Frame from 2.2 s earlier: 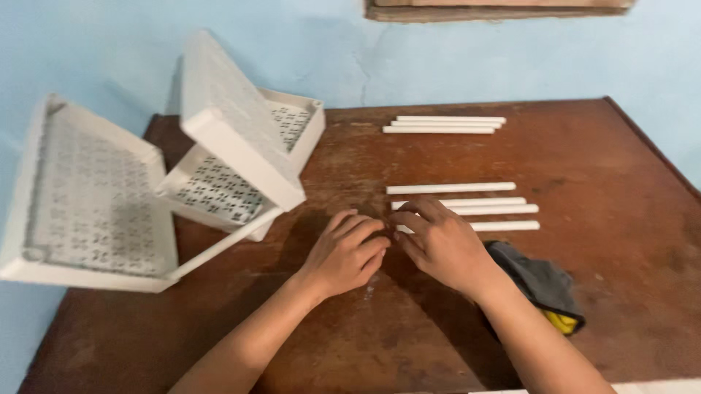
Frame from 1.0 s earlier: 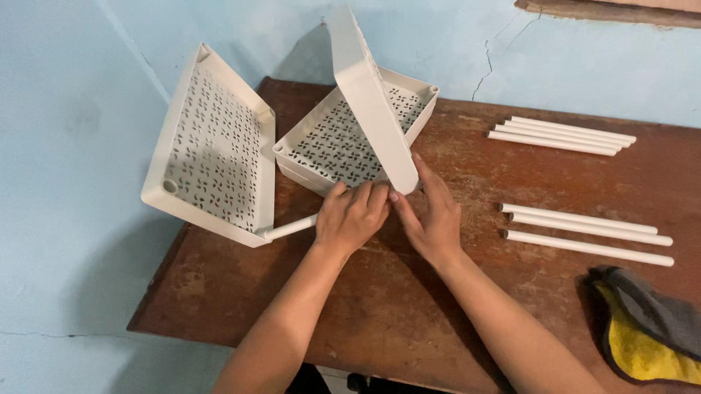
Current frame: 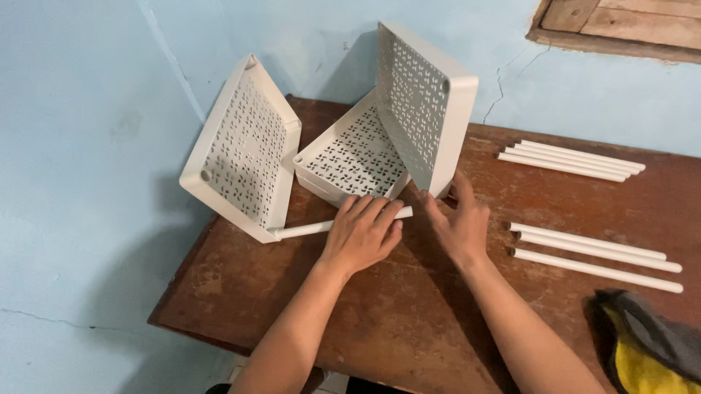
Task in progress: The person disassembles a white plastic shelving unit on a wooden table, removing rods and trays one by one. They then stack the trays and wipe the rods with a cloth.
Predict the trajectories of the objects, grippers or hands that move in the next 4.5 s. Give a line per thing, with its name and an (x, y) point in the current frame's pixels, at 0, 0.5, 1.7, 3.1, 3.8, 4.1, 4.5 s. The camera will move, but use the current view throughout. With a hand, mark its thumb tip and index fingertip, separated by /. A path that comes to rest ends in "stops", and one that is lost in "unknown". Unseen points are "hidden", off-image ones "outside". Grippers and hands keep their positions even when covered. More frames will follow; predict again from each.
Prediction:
white perforated tray: (423, 109) (449, 104) (374, 127) stops
white perforated tray: (243, 150) (239, 152) (240, 149) (236, 141) (410, 131) (457, 143) (472, 131)
white plastic rod: (343, 223) (338, 224) (348, 202) (386, 234) (540, 217) (568, 228) (538, 179)
white plastic rod: (587, 242) (587, 242) (587, 242) (587, 242) (587, 242) (600, 251) (550, 186)
white plastic rod: (599, 252) (599, 252) (599, 252) (599, 252) (599, 252) (611, 263) (563, 195)
left hand: (397, 222)/(396, 203) (386, 222)/(397, 196) (319, 250)/(321, 249) (242, 246)/(205, 228) (397, 221)/(380, 191) (455, 217)/(431, 185) (483, 207)/(446, 172)
right hand: (426, 194)/(450, 168) (466, 175)/(473, 175) (313, 225)/(310, 206) (322, 261)/(315, 237) (508, 236)/(481, 217) (524, 238)/(510, 218) (515, 245)/(524, 212)

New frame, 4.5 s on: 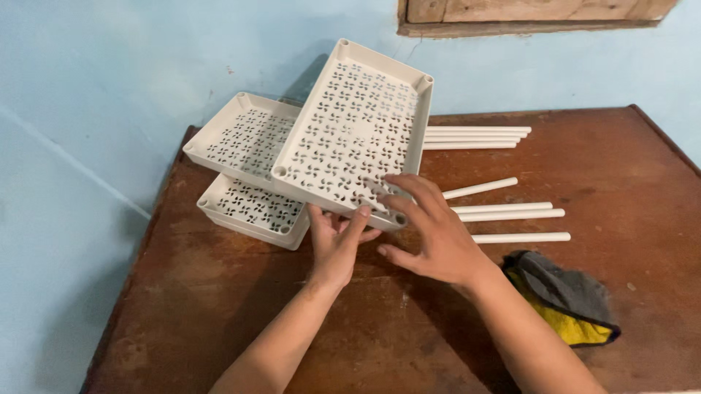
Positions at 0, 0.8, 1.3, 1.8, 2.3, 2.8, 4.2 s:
white perforated tray: (246, 140) (206, 152) (258, 232) (303, 186) (282, 211) (253, 217) (251, 228)
white perforated tray: (356, 131) (312, 128) (273, 141) (288, 146) (278, 156) (254, 150) (246, 160)
nested pair of white trays: (254, 208) (254, 208) (254, 208) (254, 208) (263, 243) (253, 233) (238, 234)
left hand: (363, 208)/(328, 180) (276, 221)/(275, 202) (208, 253)/(212, 246) (214, 220)/(176, 184) (209, 228)/(179, 193) (199, 227)/(168, 199) (188, 233)/(146, 203)
right hand: (397, 238)/(396, 205) (348, 211)/(342, 195) (292, 223)/(286, 207) (274, 230)/(273, 214) (297, 193)/(318, 175) (290, 179)/(289, 162) (253, 228)/(266, 197)

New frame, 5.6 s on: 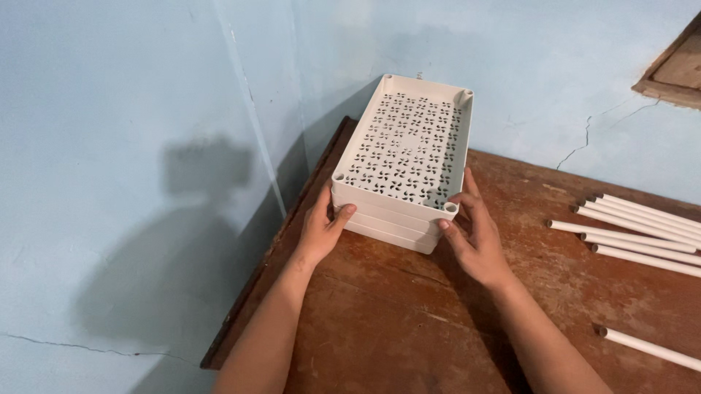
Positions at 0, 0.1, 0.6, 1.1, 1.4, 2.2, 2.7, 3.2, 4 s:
white perforated tray: (390, 220) (389, 220) (385, 216) (374, 211) stops
white plastic rod: (674, 357) (674, 357) (674, 357) outside outside (678, 313) (590, 270) (607, 262) (580, 240)
gray and yellow cloth: outside outside outside outside outside outside (584, 281) (655, 289) (563, 265)
left hand: (354, 206)/(333, 173) (354, 207)/(335, 175) (354, 210)/(326, 177) (539, 321)/(545, 320) (668, 360)/(693, 350) (675, 335)/(690, 299) (577, 296)/(583, 265) (569, 292)/(584, 271) (547, 276)/(550, 256)
right hand: (443, 221)/(448, 199) (443, 221)/(447, 200) (439, 228)/(451, 193) (635, 346)/(621, 307) outside outside (621, 316)/(614, 284) (666, 301)/(700, 289) (574, 292)/(588, 263)

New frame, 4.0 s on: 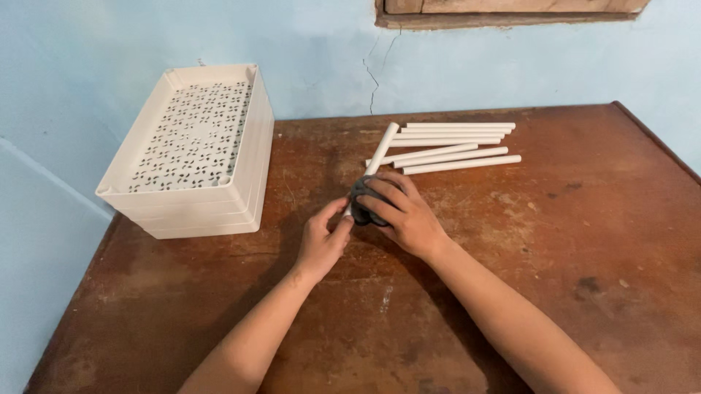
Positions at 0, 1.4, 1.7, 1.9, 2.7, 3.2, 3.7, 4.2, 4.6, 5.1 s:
white plastic rod: (369, 175) (354, 159) (358, 181) (361, 180) (363, 193) (365, 191) (355, 185) (357, 185) (354, 186) (348, 192)
gray and yellow cloth: (372, 201) (371, 196) (393, 164) (350, 212) (396, 175) (385, 189) (372, 189) (364, 196) (367, 197) (371, 189)
left hand: (354, 216)/(356, 198) (335, 231)/(339, 204) (344, 225)/(344, 197) (326, 222)/(328, 202) (343, 237)/(342, 224) (343, 233)/(355, 230) (336, 226)/(332, 208) (326, 221)/(326, 207) (336, 225)/(333, 209) (338, 228)/(336, 222)
right hand: (376, 220)/(367, 193) (366, 212)/(368, 185) (391, 188)/(381, 162) (350, 232)/(343, 209) (392, 187)/(388, 168) (381, 203)/(378, 183) (365, 201)/(364, 184) (364, 208)/(358, 190) (368, 213)/(361, 193) (368, 205)/(362, 185)

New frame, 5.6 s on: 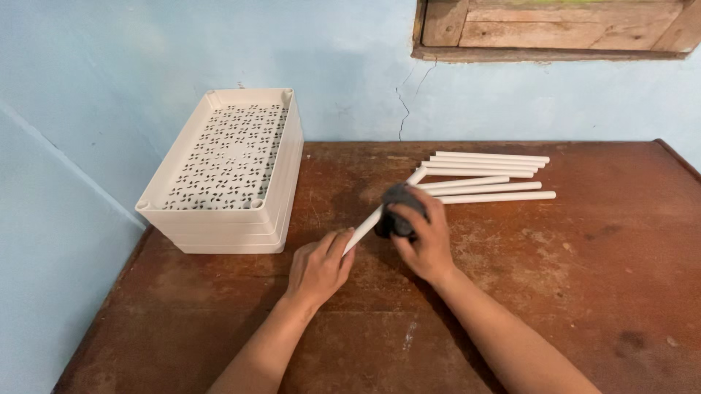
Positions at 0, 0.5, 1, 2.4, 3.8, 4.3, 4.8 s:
white plastic rod: (379, 213) (390, 224) (406, 235) (399, 230) (413, 224) (405, 233) (398, 232)
gray and yellow cloth: (400, 211) (427, 212) (434, 238) (389, 259) (446, 224) (439, 225) (421, 235)
left hand: (351, 246)/(348, 230) (356, 252)/(356, 238) (378, 270)/(377, 252) (357, 254)/(361, 240) (373, 258)/(382, 272) (376, 266)/(372, 268) (371, 263)/(366, 257)
right hand: (394, 230)/(393, 208) (419, 224)/(424, 197) (432, 242)/(453, 215) (398, 267)/(392, 242) (441, 221)/(458, 200) (437, 221)/(443, 200) (425, 232)/(426, 208)

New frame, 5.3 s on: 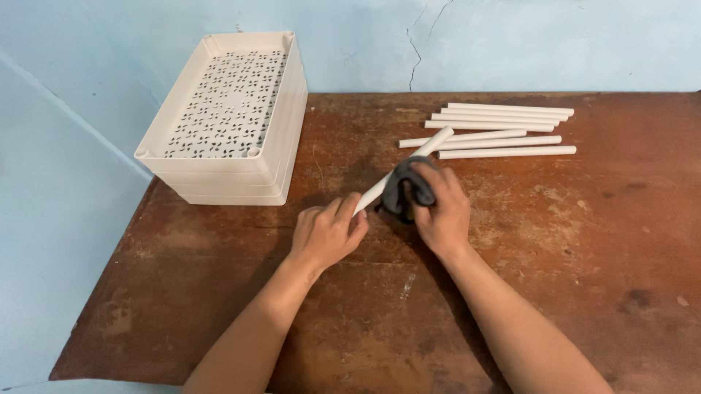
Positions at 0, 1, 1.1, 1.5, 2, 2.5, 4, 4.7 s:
white plastic rod: (392, 180) (390, 176) (392, 185) (399, 184) (409, 180) (400, 187) (403, 199) (401, 193)
gray and yellow cloth: (406, 188) (394, 200) (429, 180) (392, 213) (406, 207) (420, 193) (439, 189) (442, 181)
left hand: (358, 211)/(354, 196) (355, 210)/(352, 192) (361, 215)/(360, 194) (357, 212)/(365, 200) (373, 220)/(381, 213) (378, 236)/(374, 237) (374, 226)/(374, 233) (366, 221)/(371, 237)
right hand: (414, 190)/(415, 165) (407, 209)/(396, 181) (438, 182)/(435, 151) (398, 217)/(393, 191) (412, 211)/(405, 184) (426, 199)/(425, 169) (436, 180)/(444, 163) (444, 180)/(449, 155)

